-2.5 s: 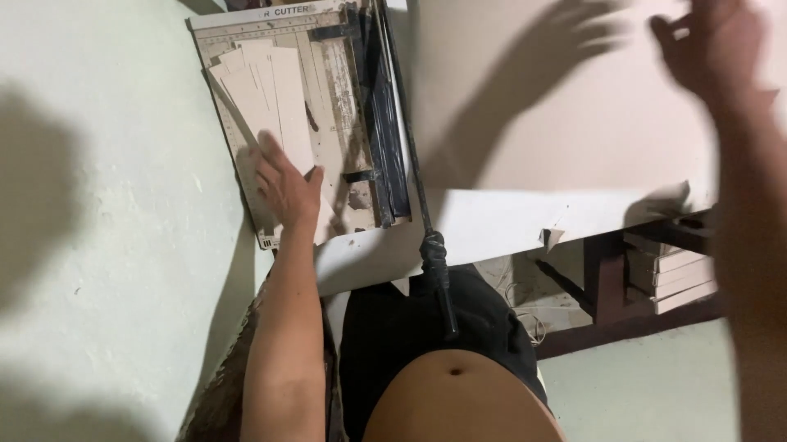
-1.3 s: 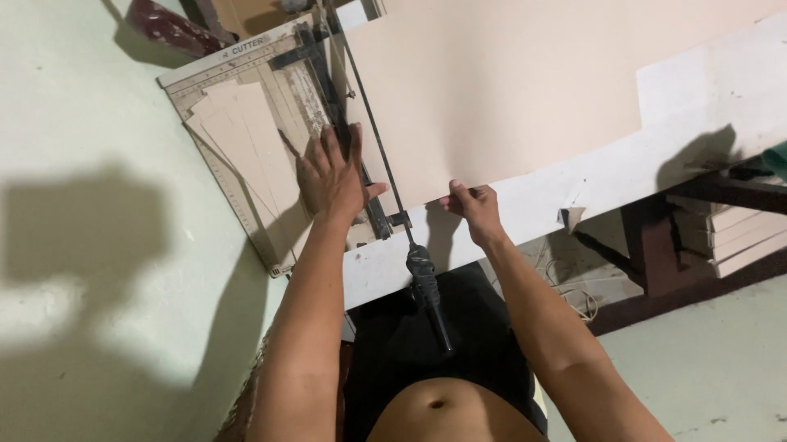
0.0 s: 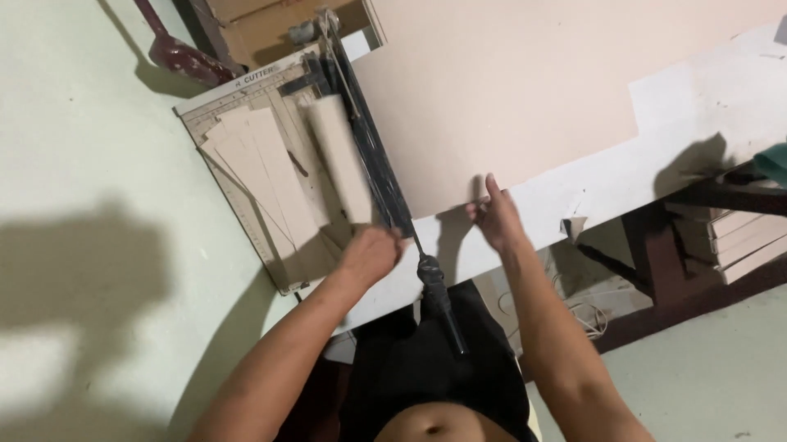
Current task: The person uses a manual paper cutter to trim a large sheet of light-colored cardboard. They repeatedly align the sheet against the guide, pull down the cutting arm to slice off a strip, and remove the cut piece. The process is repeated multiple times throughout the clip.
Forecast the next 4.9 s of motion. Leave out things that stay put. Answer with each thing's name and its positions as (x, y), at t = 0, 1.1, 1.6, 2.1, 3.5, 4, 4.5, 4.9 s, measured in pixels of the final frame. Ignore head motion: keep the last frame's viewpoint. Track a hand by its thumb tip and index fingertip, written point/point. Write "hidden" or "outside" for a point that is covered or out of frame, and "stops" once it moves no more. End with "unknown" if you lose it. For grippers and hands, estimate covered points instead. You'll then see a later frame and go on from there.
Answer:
paper cutter blade arm with black handle: (412, 233) (406, 213) (409, 213) (413, 228) (409, 219) (416, 227) stops
large beige cardboard sheet: (498, 104) (483, 111) (483, 111) (485, 107) (472, 107) (478, 111) (467, 117) (458, 111)
beige cardboard strip: (341, 160) (278, 180) (278, 180) hidden hidden hidden hidden hidden
beige cardboard strip: hidden hidden (367, 138) (330, 181) (285, 186) (285, 186) hidden hidden
beige cardboard strip: hidden hidden hidden hidden hidden (355, 174) (288, 180) (288, 180)
left hand: (385, 249)/(381, 260) (389, 211)/(364, 154) (396, 213)/(367, 154) (409, 256)/(393, 266) (393, 217)/(366, 154) (382, 262)/(375, 270) (386, 195)/(370, 165) (384, 208)/(357, 157)
right hand: (490, 180)/(487, 194) (418, 295)/(426, 250) (430, 289)/(432, 242) (470, 189)/(465, 203) (424, 292)/(431, 244) (490, 178)/(489, 187) (461, 198)/(458, 210) (437, 272)/(432, 229)

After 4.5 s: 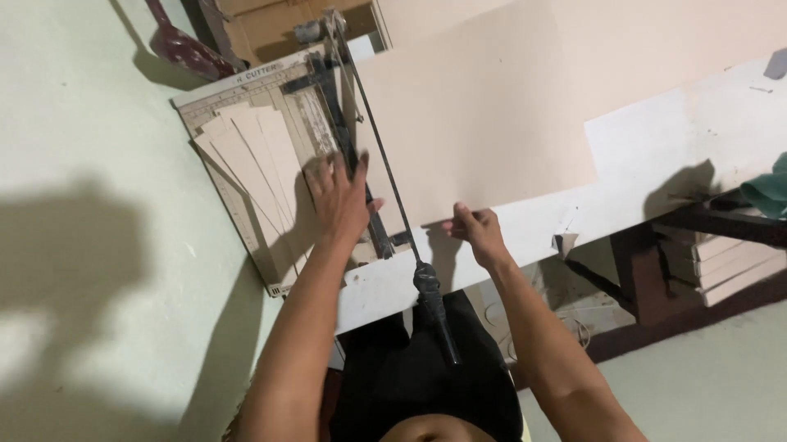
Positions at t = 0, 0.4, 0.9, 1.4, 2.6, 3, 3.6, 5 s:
large beige cardboard sheet: (467, 123) (459, 117) (459, 117) (472, 126) (451, 128) (459, 123) (439, 119) (440, 128)
beige cardboard strip: hidden hidden (370, 140) (258, 184) (257, 193) (257, 193) hidden hidden
beige cardboard strip: hidden hidden hidden hidden hidden (350, 163) (287, 174) (287, 174)
left hand: (381, 196)/(367, 165) (378, 209)/(354, 156) (383, 206)/(387, 160) (333, 266)/(332, 266) (393, 210)/(365, 146) (387, 255)/(378, 263) (392, 193)/(365, 148) (381, 209)/(385, 211)
right hand: (456, 204)/(453, 215) (429, 277)/(426, 233) (421, 311)/(452, 253) (488, 196)/(492, 207) (421, 293)/(436, 246) (463, 205)/(476, 206) (441, 202)/(438, 212) (460, 213)/(476, 209)

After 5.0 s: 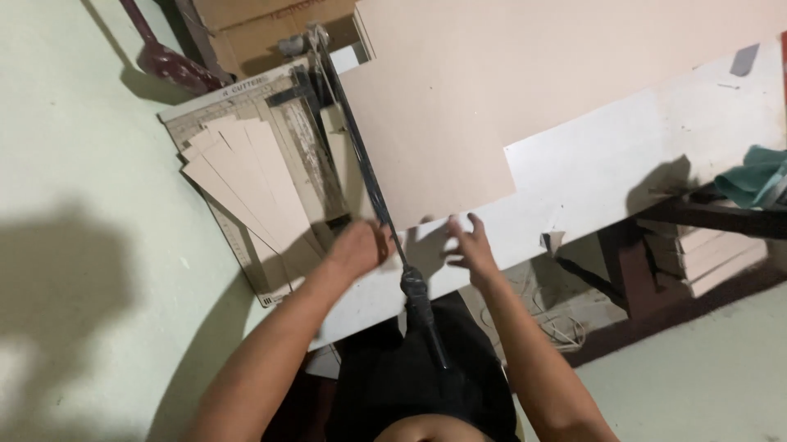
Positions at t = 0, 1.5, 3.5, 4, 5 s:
large beige cardboard sheet: (428, 135) (428, 135) (410, 141) (391, 153) (399, 143)
beige cardboard strip: (349, 172) (273, 190) hidden hidden hidden
beige cardboard strip: hidden hidden (317, 185) (277, 187) (277, 187)
left hand: (372, 219)/(375, 220) (353, 188)/(360, 189) (373, 268)/(366, 276) (369, 208)/(361, 180) (384, 217)/(351, 164)
right hand: (448, 219)/(464, 214) (430, 303)/(436, 257) (454, 200)/(483, 169) (457, 218)/(457, 188) (413, 303)/(425, 258)

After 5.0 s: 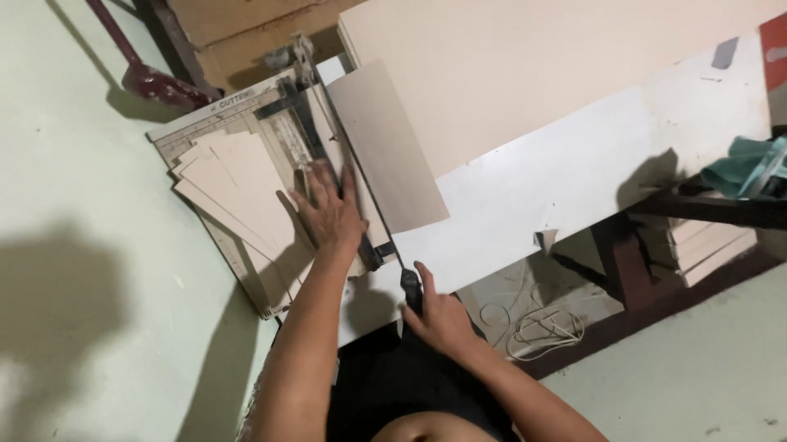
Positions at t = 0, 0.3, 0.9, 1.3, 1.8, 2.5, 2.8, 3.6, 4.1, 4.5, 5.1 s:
paper cutter blade arm with black handle: (392, 239) (395, 239) (395, 239) (395, 239) (389, 218) (398, 239) (398, 239) (398, 239) (389, 228) (394, 238) (394, 238)
large beige cardboard sheet: (386, 150) (386, 150) (369, 159) (369, 146) (369, 146) (374, 156) (377, 155) (352, 153) (352, 153) (352, 153) (360, 151)
beige cardboard strip: hidden (342, 169) (257, 190) (257, 190) (257, 190) hidden hidden hidden hidden hidden hidden
beige cardboard strip: hidden hidden hidden hidden (342, 146) (339, 174) (270, 197) (255, 196) (255, 196) hidden hidden
beige cardboard strip: hidden hidden hidden hidden hidden hidden hidden hidden (342, 161) (338, 166) (267, 192)
left hand: (375, 220)/(339, 169) (374, 243)/(380, 244) (358, 214)/(343, 178) (366, 222)/(338, 169) (370, 219)/(337, 162) (387, 253)/(386, 257) (329, 288)/(337, 268) (366, 221)/(338, 162) (367, 222)/(340, 167) (371, 215)/(366, 194) (323, 258)/(325, 242)
right hand: (408, 305)/(418, 260) (424, 236)/(435, 218) (431, 221)/(427, 191) (425, 218)/(420, 207) (405, 286)/(412, 249) (414, 220)/(419, 194) (433, 212)/(423, 180) (410, 219)/(403, 205) (406, 286)/(415, 253) (412, 233)/(413, 233) (395, 221)/(415, 199)

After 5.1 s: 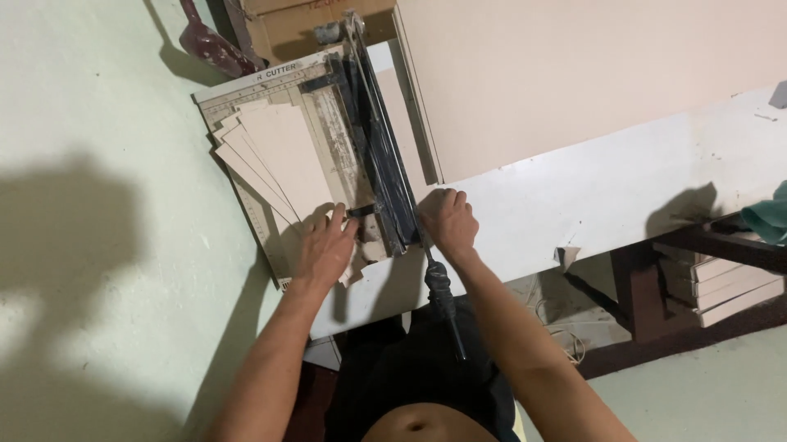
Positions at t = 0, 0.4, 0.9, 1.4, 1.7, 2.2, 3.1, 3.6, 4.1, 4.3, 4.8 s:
large beige cardboard sheet: (405, 141) (408, 131) (386, 157) (386, 149) (390, 149) (380, 142) (310, 177) (312, 167) hidden hidden hidden
large beige cardboard sheet: hidden hidden hidden hidden hidden hidden (585, 83) (585, 83) (585, 83) (585, 83) (621, 67)
left hand: (349, 242)/(353, 226) (360, 254)/(360, 239) (364, 247)/(363, 230) (379, 204)/(380, 181) (400, 204)/(380, 144) (395, 207)/(375, 145) (366, 254)/(362, 259) (342, 195)/(274, 176) (316, 197)/(262, 173) (324, 185)/(262, 165) (465, 156)/(440, 154)
right hand: (423, 217)/(446, 198) (425, 204)/(430, 205) (401, 219)/(419, 224) (414, 198)/(416, 203) (417, 198)/(413, 201) (413, 294)/(433, 254) (457, 241)/(480, 208) (445, 237)/(482, 187) stops

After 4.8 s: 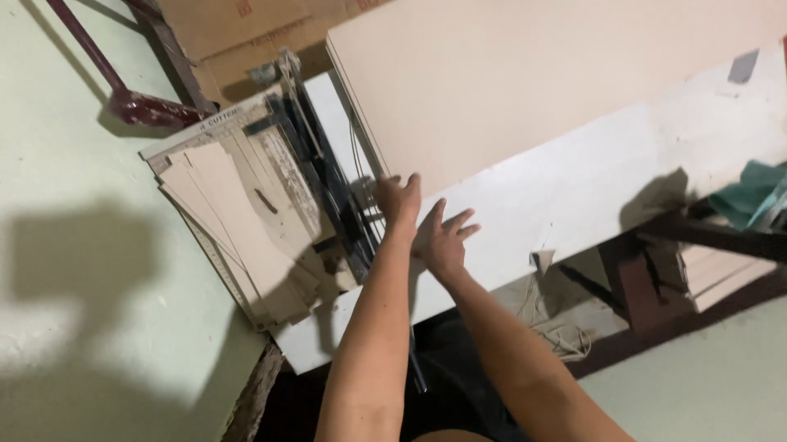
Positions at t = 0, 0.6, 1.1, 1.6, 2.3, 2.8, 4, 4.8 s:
large beige cardboard sheet: (553, 68) (580, 45) (590, 30) (591, 37) (583, 88) (555, 116) (519, 111) (544, 110)
beige cardboard strip: hidden hidden hidden hidden hidden hidden (326, 171) (258, 202)
left hand: (415, 172)/(393, 173) (410, 177)/(395, 177) (410, 171)/(406, 176) (414, 175)/(400, 175) (351, 250)/(341, 235) (331, 255)/(328, 242) (350, 230)/(323, 175) (317, 291)/(324, 288)
right hand: (414, 253)/(444, 201) (483, 154)/(484, 171) (486, 161)/(489, 170) (466, 184)/(474, 166) (481, 202)/(490, 212) (464, 237)/(463, 251) (389, 315)/(395, 273) (465, 209)/(473, 221)

